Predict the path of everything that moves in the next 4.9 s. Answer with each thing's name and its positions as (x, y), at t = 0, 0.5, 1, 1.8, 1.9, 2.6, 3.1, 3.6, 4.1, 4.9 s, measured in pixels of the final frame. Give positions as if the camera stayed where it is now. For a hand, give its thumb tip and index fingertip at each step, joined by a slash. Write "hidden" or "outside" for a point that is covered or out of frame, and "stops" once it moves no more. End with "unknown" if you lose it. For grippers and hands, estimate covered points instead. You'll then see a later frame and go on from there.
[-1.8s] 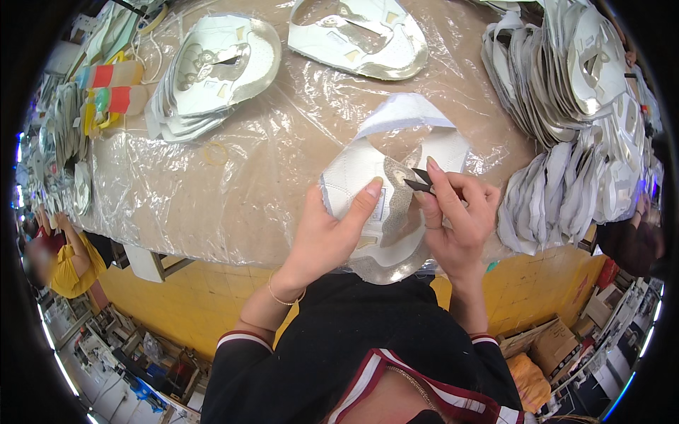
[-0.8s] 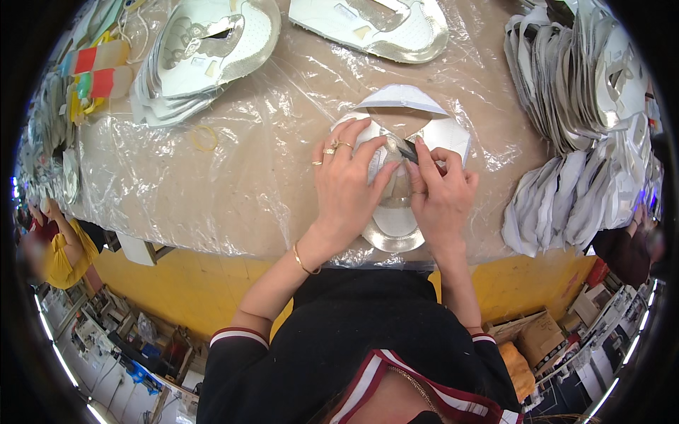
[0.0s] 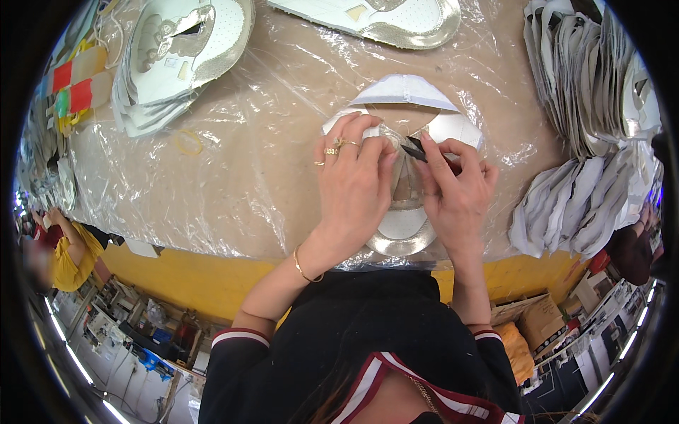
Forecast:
black and red thread snips: (421, 152) (417, 148) (416, 149) (415, 148) (416, 149) (412, 153) (416, 153) (413, 143) (414, 135) (441, 126)
left hand: (388, 158)/(386, 153) (390, 161)/(385, 150) (391, 159)/(386, 148) (386, 154)/(386, 146) (381, 153)/(382, 146) (378, 143)/(382, 137) (376, 143)/(376, 131) (382, 147)/(391, 116) (381, 152)/(391, 118) (387, 143)/(398, 120)
right hand: (419, 165)/(422, 135) (414, 163)/(418, 131) (416, 164)/(416, 134) (419, 162)/(417, 139) (418, 164)/(417, 140) (414, 170)/(417, 143) (414, 166)/(417, 142) (416, 157)/(418, 132) (414, 148)/(414, 123) (436, 130)/(439, 106)

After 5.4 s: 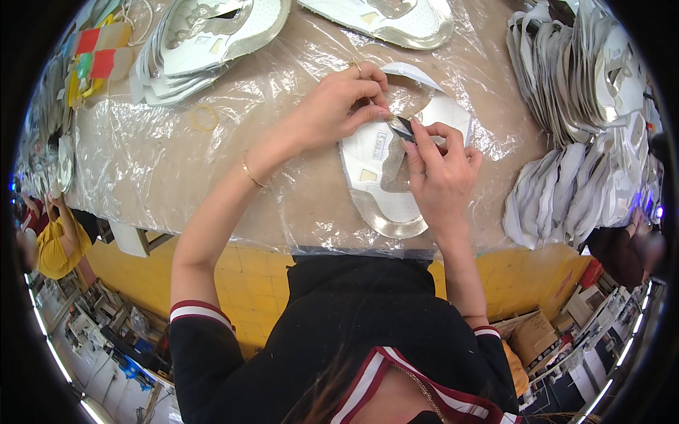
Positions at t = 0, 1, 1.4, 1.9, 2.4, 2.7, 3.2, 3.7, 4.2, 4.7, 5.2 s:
white and gold shoe upper: (399, 154) (398, 153) (398, 153) (411, 156) (416, 183) (416, 186) (414, 183) (416, 181) (409, 177) (408, 178) (402, 191)
black and red thread snips: (406, 130) (401, 116) (403, 121) (435, 130) (445, 170) (445, 173) (448, 178) (440, 179) (458, 177) (461, 184) (455, 189)
left hand: (383, 115)/(379, 110) (385, 89)/(376, 90) (348, 89)/(341, 73) (397, 142)/(392, 131) (397, 172)/(402, 162) (402, 178)/(407, 167) (404, 187)/(400, 167) (406, 184)/(405, 164) (391, 164)/(393, 144) (393, 161)/(400, 144) (400, 174)/(397, 159)
right hand: (407, 147)/(413, 123) (404, 130)/(407, 111) (406, 132)/(409, 116) (427, 142)/(432, 118) (433, 183)/(452, 154) (435, 186)/(451, 161) (445, 196)/(449, 165) (444, 195)/(433, 169) (455, 192)/(453, 161) (448, 196)/(467, 171) (450, 202)/(455, 178)

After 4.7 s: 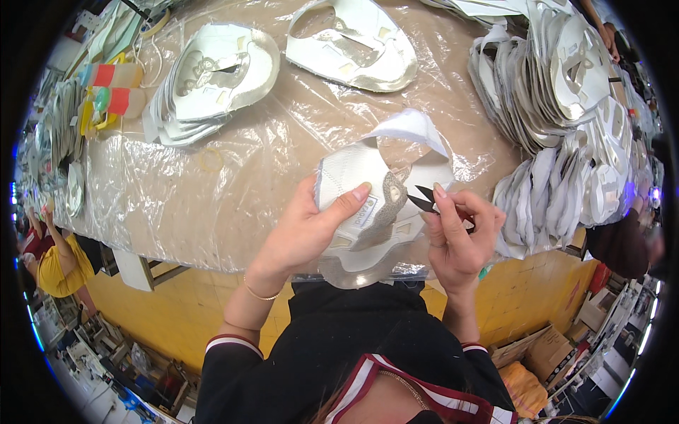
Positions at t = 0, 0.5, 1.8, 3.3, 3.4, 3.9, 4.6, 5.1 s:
white and gold shoe upper: (382, 201) (378, 213) (379, 212) (386, 212) (388, 210) (389, 210) (385, 202) (380, 222)
black and red thread snips: (431, 202) (426, 207) (427, 211) (435, 204) (432, 195) (444, 215) (495, 208) (484, 205)
left hand: (367, 187)/(374, 175) (374, 198)/(374, 188) (373, 189)/(379, 180) (380, 198)/(385, 184) (377, 199)/(382, 181) (370, 193)/(374, 179) (310, 158)/(350, 137) (359, 188)/(387, 171)
right hand: (421, 215)/(432, 189) (424, 220)/(423, 197) (421, 224)/(428, 197) (399, 194)/(411, 191) (407, 182)/(407, 193) (410, 194)/(418, 186) (454, 201)/(445, 183) (448, 203)/(435, 192)

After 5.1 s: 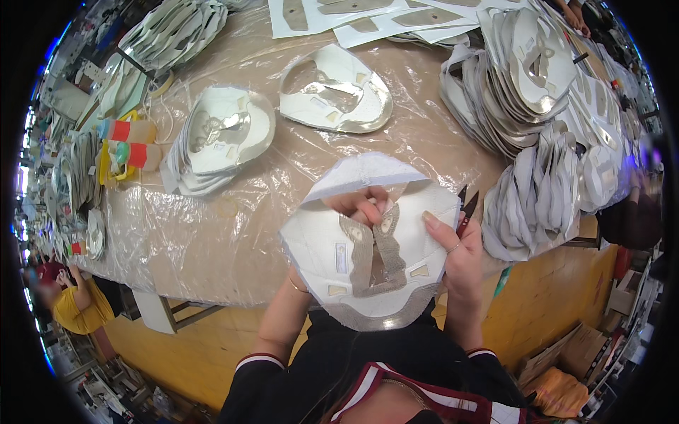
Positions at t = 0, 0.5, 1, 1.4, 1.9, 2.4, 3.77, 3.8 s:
white and gold shoe upper: (373, 244) (409, 211) (393, 200) (394, 215) (349, 235) (329, 231) (574, 229) (580, 229)
black and red thread snips: (465, 213) (506, 211) (473, 223) (480, 230) (455, 234) (428, 238) (603, 289) (617, 295)
left hand: (352, 217)/(374, 200) (284, 194)/(327, 186) (398, 216)/(378, 187) (332, 174)/(356, 197) (366, 236)/(384, 212) (356, 233)/(382, 212) (331, 220)/(334, 204) (326, 216)/(329, 199)
right hand: (431, 217)/(419, 210) (471, 206)/(466, 191) (436, 217)/(427, 201) (440, 223)/(436, 205) (469, 238)/(466, 181) (418, 263)/(424, 213) (597, 245)/(600, 224) (622, 252)/(623, 232)

